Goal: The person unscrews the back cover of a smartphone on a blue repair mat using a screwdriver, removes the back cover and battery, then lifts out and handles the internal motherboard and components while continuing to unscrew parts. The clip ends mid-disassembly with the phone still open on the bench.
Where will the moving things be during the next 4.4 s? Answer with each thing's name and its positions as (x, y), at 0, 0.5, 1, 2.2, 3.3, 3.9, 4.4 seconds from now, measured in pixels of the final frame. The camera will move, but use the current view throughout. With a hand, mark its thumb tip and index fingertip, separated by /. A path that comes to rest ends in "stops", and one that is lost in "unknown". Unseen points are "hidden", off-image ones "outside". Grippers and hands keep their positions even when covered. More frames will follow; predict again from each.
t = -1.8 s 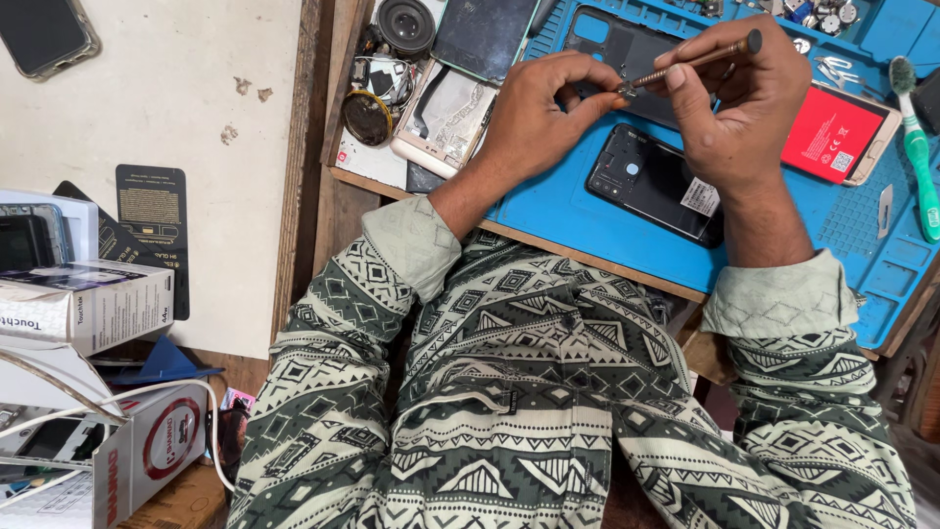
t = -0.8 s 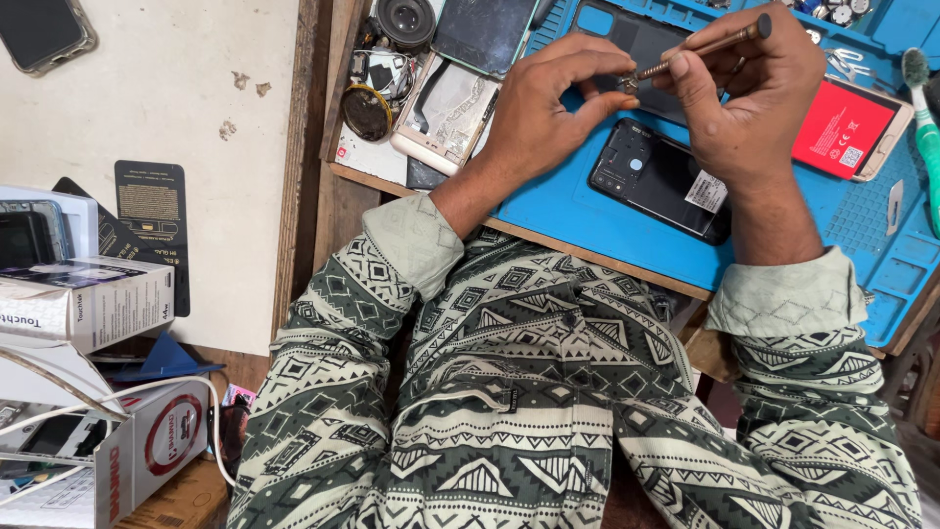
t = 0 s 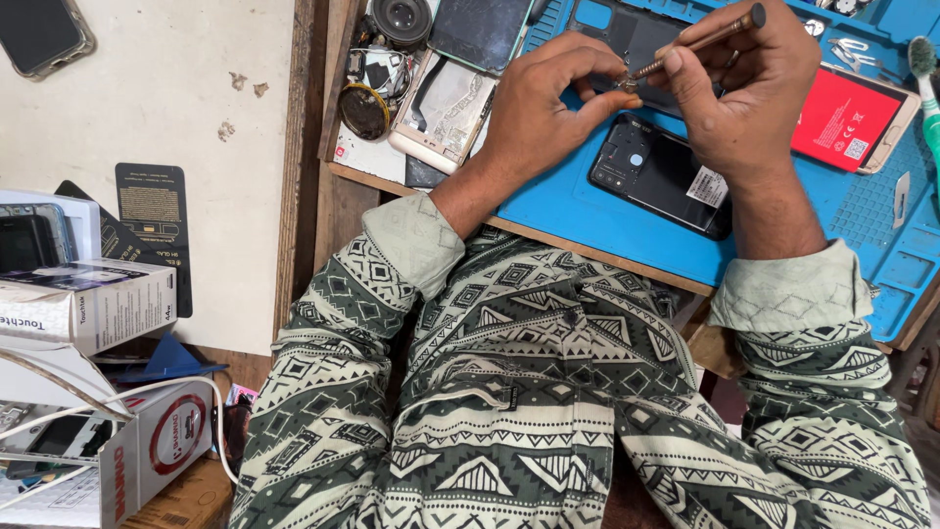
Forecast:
copper-colored precision screwdriver: (698, 46) (746, 44) (685, 75) (656, 91) (660, 94) (653, 96) (661, 92)
left hand: (634, 104)/(621, 75) (595, 95)/(628, 45) (631, 155)/(640, 71) (627, 157)/(628, 45) (628, 160)/(632, 28) stops
right hand: (678, 46)/(692, 44) (732, 69)/(838, 10) (666, 85)/(739, 48) (625, 112)/(692, 62) (641, 106)/(702, 72) (623, 114)/(700, 68) (623, 122)/(697, 78)

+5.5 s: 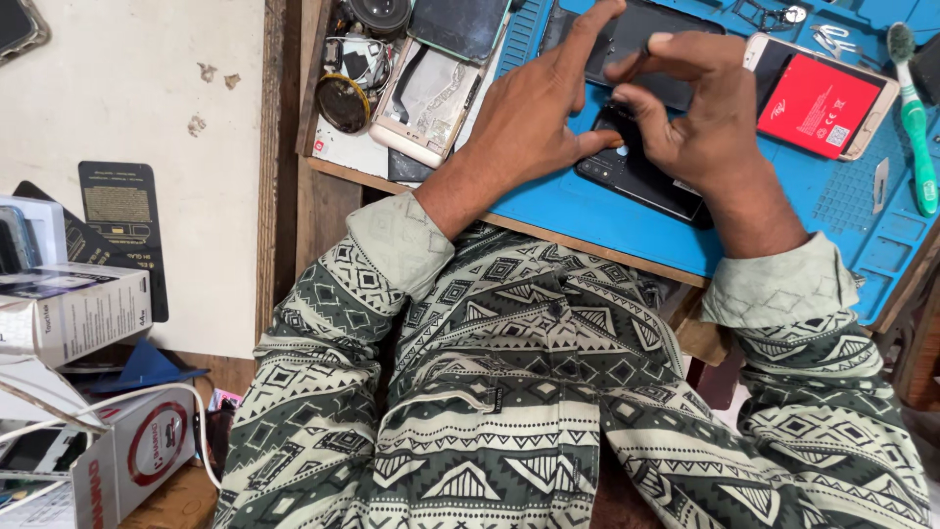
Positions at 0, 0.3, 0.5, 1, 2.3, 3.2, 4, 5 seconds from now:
copper-colored precision screwdriver: (634, 68) (638, 68) (637, 66) (636, 64) outside outside (684, 0) (678, 18)
left hand: (614, 142)/outside (612, 141)/outside (612, 140)/outside (611, 139)/outside (586, 99)/(601, 7) (600, 97)/(604, 17) (606, 85)/(601, 29) (609, 72)/(603, 61)
right hand: (611, 90)/(674, 37) (608, 91)/(669, 39) (610, 98)/(680, 47) (616, 103)/(679, 55) outside outside (666, 6)/outside (661, 24)/outside

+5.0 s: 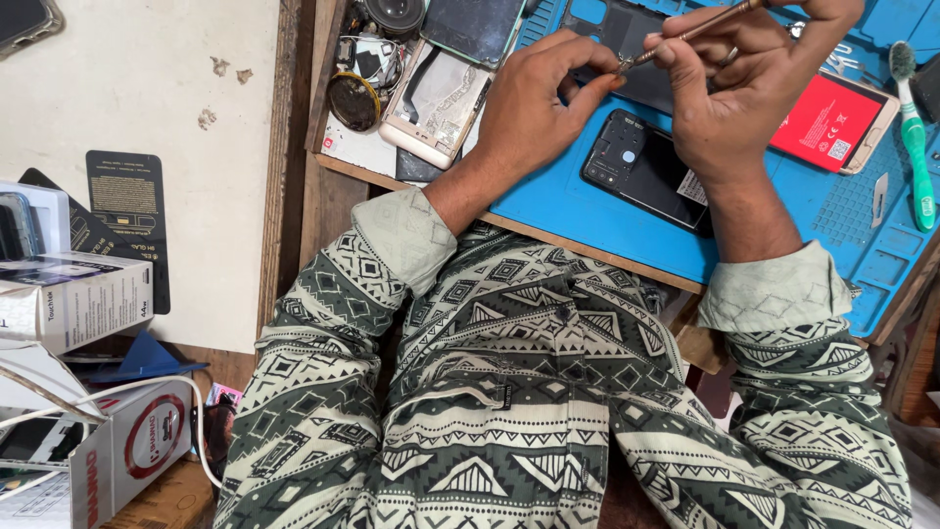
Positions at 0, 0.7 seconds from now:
right hand: (672, 38)/outside (659, 45)/(745, 22)

